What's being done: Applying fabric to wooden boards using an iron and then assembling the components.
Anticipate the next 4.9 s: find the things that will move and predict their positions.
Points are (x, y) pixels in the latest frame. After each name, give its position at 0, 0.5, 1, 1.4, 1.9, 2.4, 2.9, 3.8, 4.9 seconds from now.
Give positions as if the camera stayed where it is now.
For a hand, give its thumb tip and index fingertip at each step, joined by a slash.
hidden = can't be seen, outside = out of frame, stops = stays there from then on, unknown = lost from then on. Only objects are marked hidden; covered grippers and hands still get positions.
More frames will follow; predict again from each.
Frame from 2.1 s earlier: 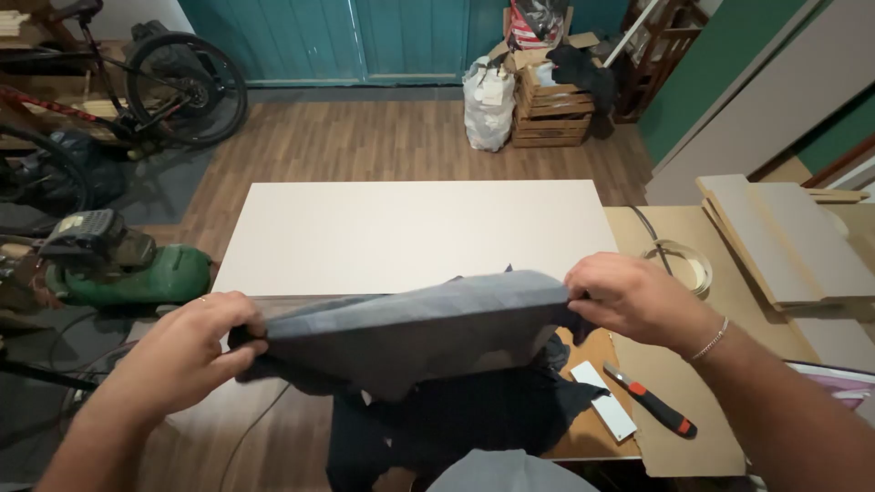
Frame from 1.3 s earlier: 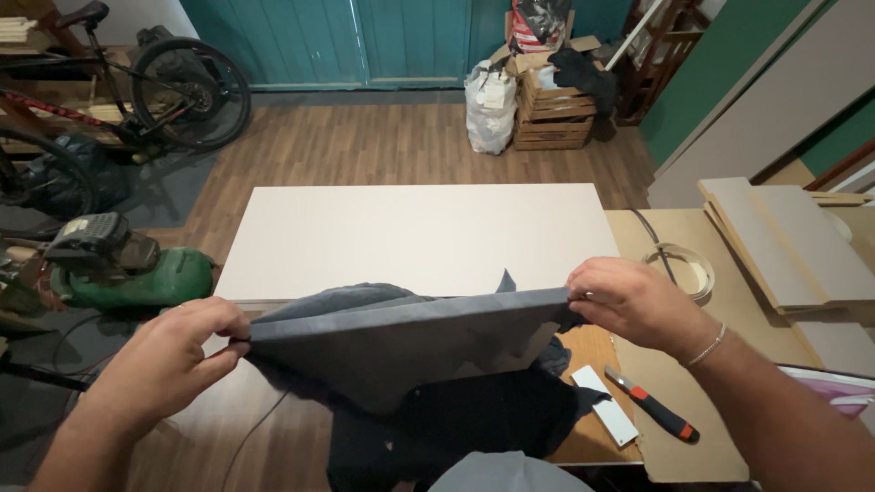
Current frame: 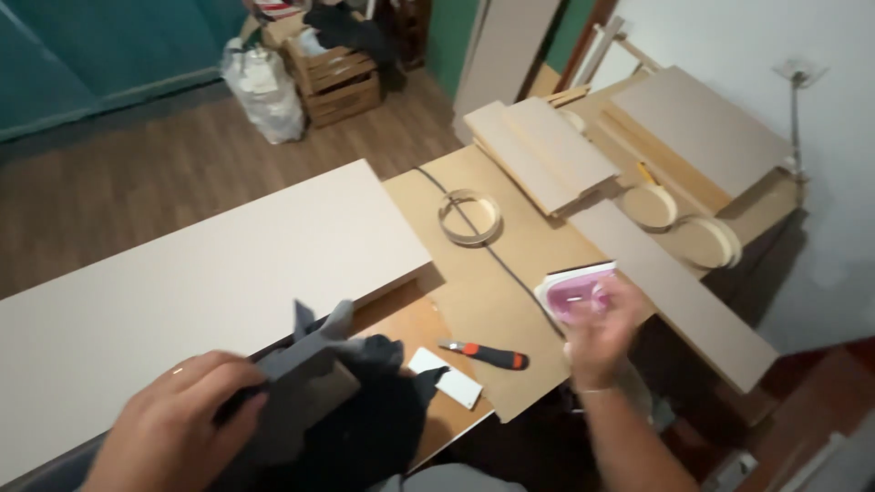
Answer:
dark gray cloth: (267, 390) (271, 398) (274, 391) (254, 407) outside outside outside outside (148, 491)
pink and white iron: (577, 292) (583, 287) (680, 286) (734, 346) (394, 350) (286, 349) (271, 357) (245, 380) (246, 374)
left hand: (258, 401)/(259, 385) (265, 405)/(255, 386) (261, 407)/(255, 384) (257, 398)/(258, 385) (194, 378)/(206, 316) (135, 317)/(147, 265) outside/(67, 482) outside outside
right hand: (590, 300)/(602, 285) (579, 309)/(586, 310) (689, 294)/(701, 280) (740, 372)/(772, 364) (408, 366)/(419, 313) (225, 363)/(230, 309) (208, 371)/(214, 320) (170, 359)/(268, 326) (172, 348)/(268, 326)

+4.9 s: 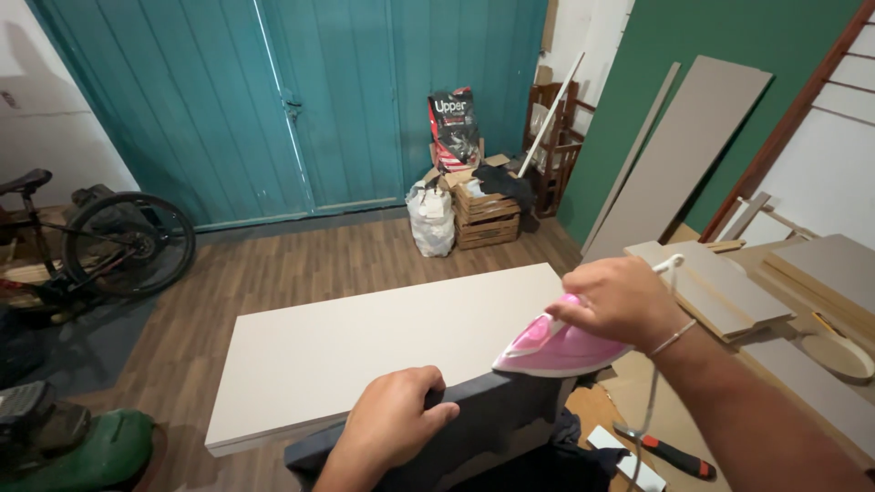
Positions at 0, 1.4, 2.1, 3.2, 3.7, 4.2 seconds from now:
pink and white iron: (563, 344) (540, 357) stops
left hand: (453, 409)/(435, 400) (460, 406)/(443, 375) stops
right hand: (546, 306)/(582, 317) (528, 301)/(551, 319) stops

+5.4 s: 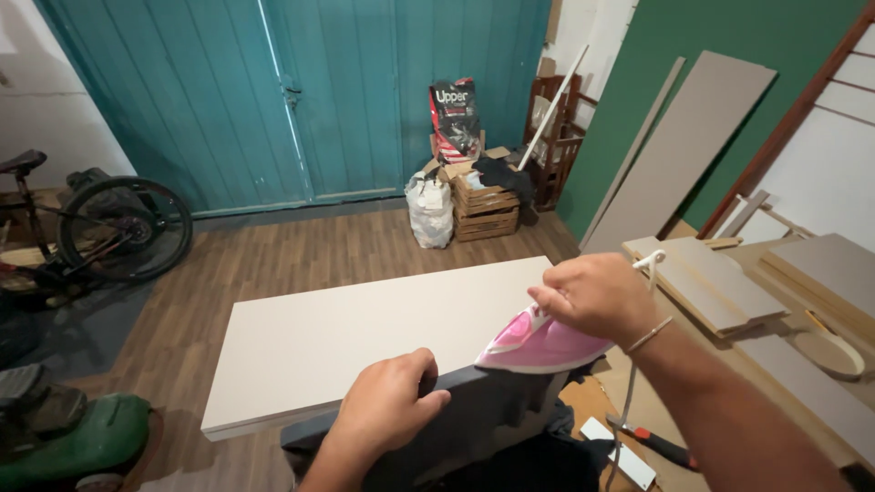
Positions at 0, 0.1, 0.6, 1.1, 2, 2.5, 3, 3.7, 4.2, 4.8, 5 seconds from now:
dark gray cloth: (451, 417) (452, 417) (454, 417) (455, 412) (451, 410) (450, 410) (450, 411) (442, 426) (432, 440) stops
pink and white iron: (547, 342) (560, 337) (575, 331) (574, 330) (571, 328) (570, 327) (570, 327) (551, 339) (501, 358) (461, 374) (481, 368)
left hand: (443, 398)/(426, 384) (444, 397)/(426, 383) (447, 401)/(428, 388) (445, 399)/(429, 385) (445, 395)/(427, 386) (445, 395)/(427, 382) (445, 395)/(427, 385) (443, 397)/(428, 386) (419, 351)/(413, 307) (395, 340)/(402, 300) (405, 339)/(407, 303)
right hand: (533, 289)/(552, 309) (546, 282)/(564, 307) (568, 279)/(592, 299) (568, 278)/(593, 298) (564, 275)/(588, 297) (565, 274)/(588, 295) (566, 273)/(592, 297) (536, 285)/(557, 311) (479, 304)/(515, 325) (435, 323)/(475, 325) (450, 322)/(488, 322)

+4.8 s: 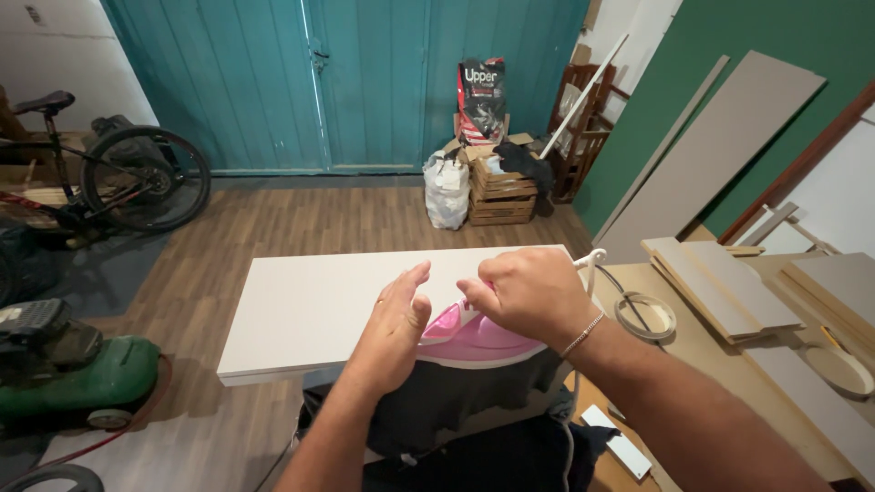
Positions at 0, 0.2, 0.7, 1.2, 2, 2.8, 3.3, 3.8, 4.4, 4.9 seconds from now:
pink and white iron: (481, 336) (500, 333) (593, 312) (570, 318) (493, 335) (611, 308) (551, 317) (506, 327) (437, 341) (372, 356)
left hand: (423, 293)/(429, 261) (432, 295)/(432, 265) (452, 303)/(447, 281) (452, 303)/(447, 281) (423, 289)/(441, 273) (438, 295)/(446, 279) (467, 338)/(450, 313) (381, 371)/(373, 356) (325, 389)/(323, 370) (342, 389)/(341, 359)
right hand: (461, 284)/(498, 292) (476, 285)/(511, 290) (582, 267)/(609, 280) (556, 269)/(587, 282) (467, 287)/(503, 288) (603, 272)/(634, 273) (531, 286)/(568, 276) (482, 311)/(519, 281) (409, 328)/(440, 287) (331, 345)/(376, 306)

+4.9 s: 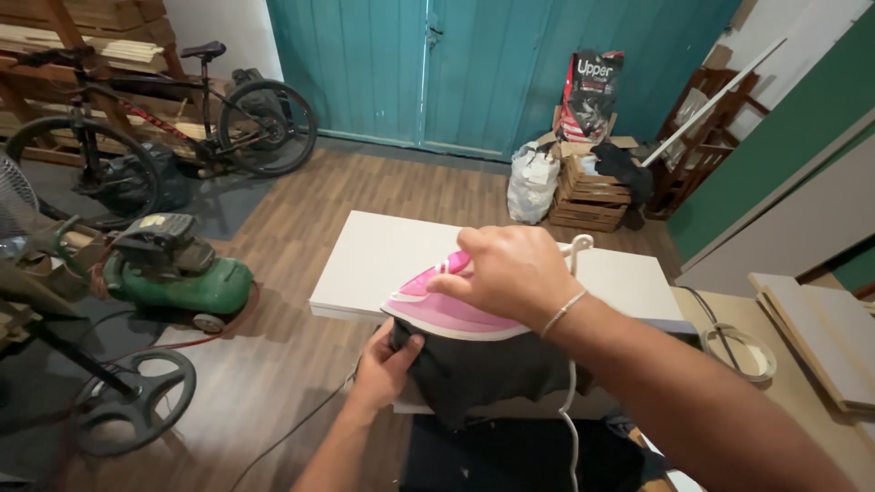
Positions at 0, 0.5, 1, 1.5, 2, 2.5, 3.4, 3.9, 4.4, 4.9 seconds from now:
pink and white iron: (462, 306) (443, 309) (570, 314) (509, 315) (431, 309) (554, 315) (638, 319) (504, 310) (440, 306) (439, 310)
left hand: (422, 334)/(424, 308) (419, 338)/(419, 338) (422, 338)/(427, 319) (423, 339)/(425, 313) (423, 339)/(426, 322) (421, 338)/(423, 316) (421, 341)/(417, 319) (422, 339)/(422, 318) (418, 338)/(422, 331) (415, 343)/(417, 335)
right hand: (429, 287)/(473, 263) (402, 287)/(455, 269) (537, 294)/(577, 285) (478, 300)/(523, 282) (391, 286)/(447, 275) (521, 297)/(571, 292) (613, 303)/(656, 299) (475, 290)/(517, 274) (402, 284)/(452, 269) (405, 291)/(450, 272)

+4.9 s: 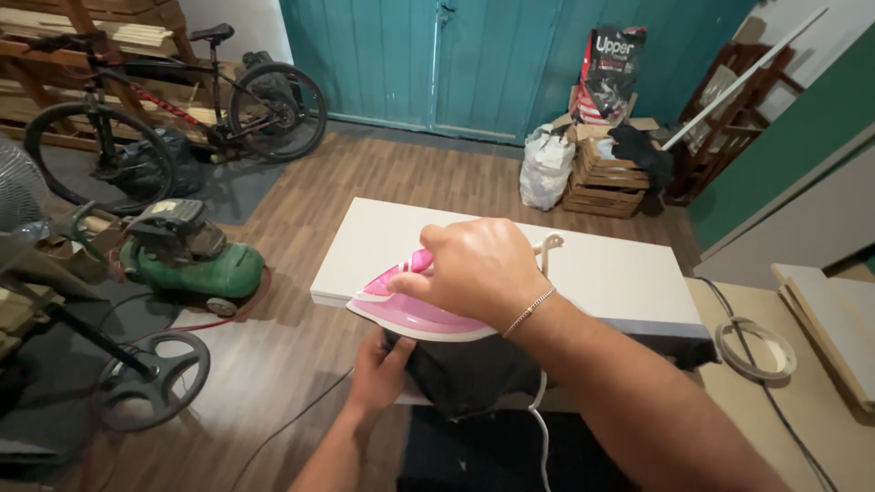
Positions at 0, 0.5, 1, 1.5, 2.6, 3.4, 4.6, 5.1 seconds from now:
left hand: (410, 336)/(412, 328) (410, 337)/(414, 329) (411, 339)/(415, 326) (412, 338)/(414, 317) (416, 338)/(418, 329) (414, 336)/(418, 324) (408, 335)/(399, 306) (410, 334)/(410, 309)

